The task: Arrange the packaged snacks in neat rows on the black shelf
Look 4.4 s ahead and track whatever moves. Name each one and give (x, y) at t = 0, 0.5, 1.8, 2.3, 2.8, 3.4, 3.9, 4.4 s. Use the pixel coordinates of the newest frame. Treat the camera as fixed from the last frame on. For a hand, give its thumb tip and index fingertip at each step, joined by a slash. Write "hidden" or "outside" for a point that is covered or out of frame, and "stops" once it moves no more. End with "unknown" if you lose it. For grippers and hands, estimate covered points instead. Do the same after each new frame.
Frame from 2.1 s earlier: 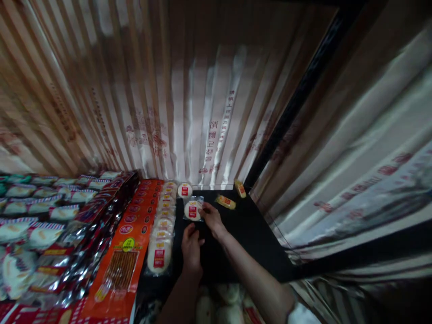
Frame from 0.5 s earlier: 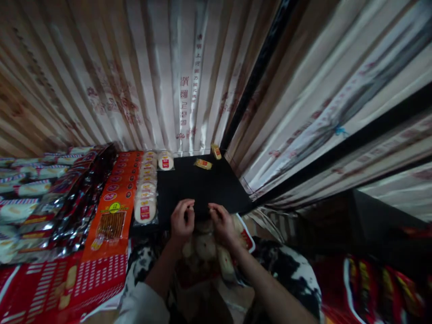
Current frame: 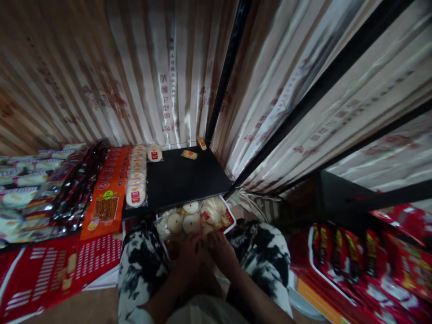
round white cake packet with red label: hidden hidden (166, 171) (159, 160) stops
left hand: (199, 244)/(207, 241) (193, 237)/(197, 229) (165, 183)/(159, 175) unknown
right hand: (210, 246)/(206, 240) (219, 234)/(212, 231) (171, 174)/(170, 173) (164, 164)/(163, 162) (163, 161)/(164, 158) (197, 182)/(196, 179) (221, 233)/(219, 228) (219, 248)/(213, 246)

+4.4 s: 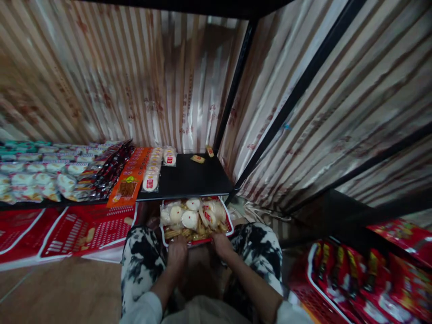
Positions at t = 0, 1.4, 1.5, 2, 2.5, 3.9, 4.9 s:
round white cake packet with red label: hidden hidden hidden (187, 207) (188, 206) (179, 183) (171, 164)
left hand: (182, 245)/(185, 243) (172, 225)/(175, 222) (173, 221)/(175, 218) (182, 212)/(184, 208) (184, 206)/(187, 205) unknown

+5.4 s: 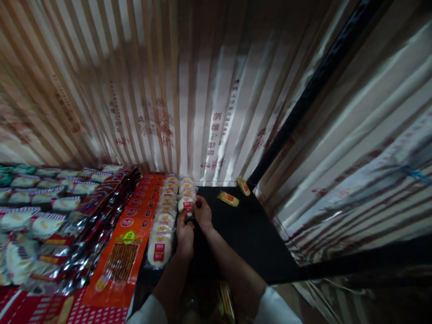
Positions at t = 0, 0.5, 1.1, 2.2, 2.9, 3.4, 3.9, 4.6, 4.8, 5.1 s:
round white cake packet with red label: hidden hidden hidden (215, 303) (194, 229) (188, 214) stops
left hand: (191, 223)/(188, 209) (189, 225)/(191, 214) outside (219, 317)/(210, 299) (196, 258)/(192, 237) (192, 240)/(191, 222) (191, 241)/(192, 223) outside outside outside
right hand: (193, 204)/(193, 198) (197, 208)/(198, 201) outside (232, 320)/(229, 298) (201, 233)/(201, 230) (195, 215)/(194, 211) (197, 216)/(198, 210) outside/(260, 318) outside outside

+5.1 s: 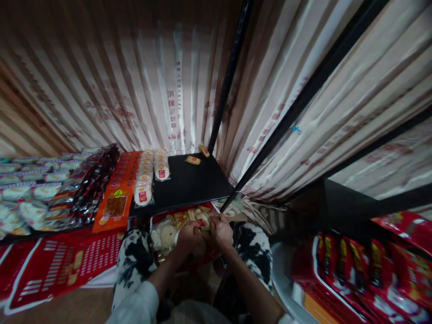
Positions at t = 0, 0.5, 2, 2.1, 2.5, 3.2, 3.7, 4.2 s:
round white cake packet with red label: (202, 223) (205, 225) (170, 184) (167, 181) (164, 179) stops
left hand: (195, 229)/(201, 228) (193, 228)/(195, 218) (168, 194)/(162, 185) (167, 193)/(160, 182) (165, 190)/(163, 182) (167, 193)/(164, 183) (182, 217)/(188, 217) (186, 237)/(190, 236)
right hand: (212, 220)/(209, 220) (214, 216)/(211, 216) (173, 183)/(173, 178) (171, 180)/(172, 176) (169, 177)/(171, 173) (170, 178)/(171, 173) (189, 219)/(186, 215) (197, 253)/(194, 246)

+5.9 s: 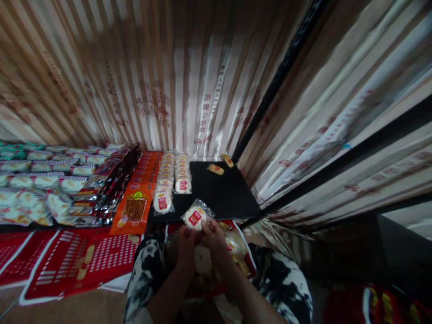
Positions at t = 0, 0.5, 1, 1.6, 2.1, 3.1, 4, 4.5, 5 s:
round white cake packet with red label: (196, 217) (185, 196) (183, 194) stops
round white cake packet with red label: hidden hidden hidden hidden hidden (210, 260) (198, 232) (189, 224) (189, 203)
left hand: (193, 229)/(193, 225) (187, 213)/(191, 206) (188, 211)/(190, 201) (187, 211)/(189, 202) (201, 247)/(207, 239) (201, 266)/(206, 260) (188, 236)/(190, 228) (184, 221)/(185, 214) (181, 209)/(179, 195)
right hand: (203, 221)/(199, 218) (191, 193)/(189, 192) (190, 191)/(190, 183) (191, 191)/(192, 185) (210, 245)/(204, 236) (217, 255)/(215, 250) unknown

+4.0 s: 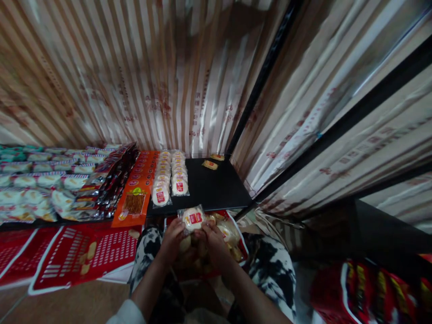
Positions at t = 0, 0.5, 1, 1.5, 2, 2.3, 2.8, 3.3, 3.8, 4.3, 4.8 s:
round white cake packet with red label: (193, 219) (185, 213) (186, 195) (181, 192) (180, 191) (180, 191) (180, 191) (180, 191) (180, 191) (180, 191) hidden
round white cake packet with red label: hidden hidden hidden hidden hidden hidden hidden (206, 238) (190, 215) (182, 199) (180, 194)
left hand: (185, 222)/(187, 217) (180, 210)/(181, 204) (178, 200)/(175, 189) (181, 207)/(183, 196) (183, 214)/(186, 210) (192, 243)/(195, 235) (211, 250)/(213, 243) (203, 240)/(202, 235) (186, 220)/(183, 212) (180, 212)/(182, 202) (180, 210)/(181, 199)

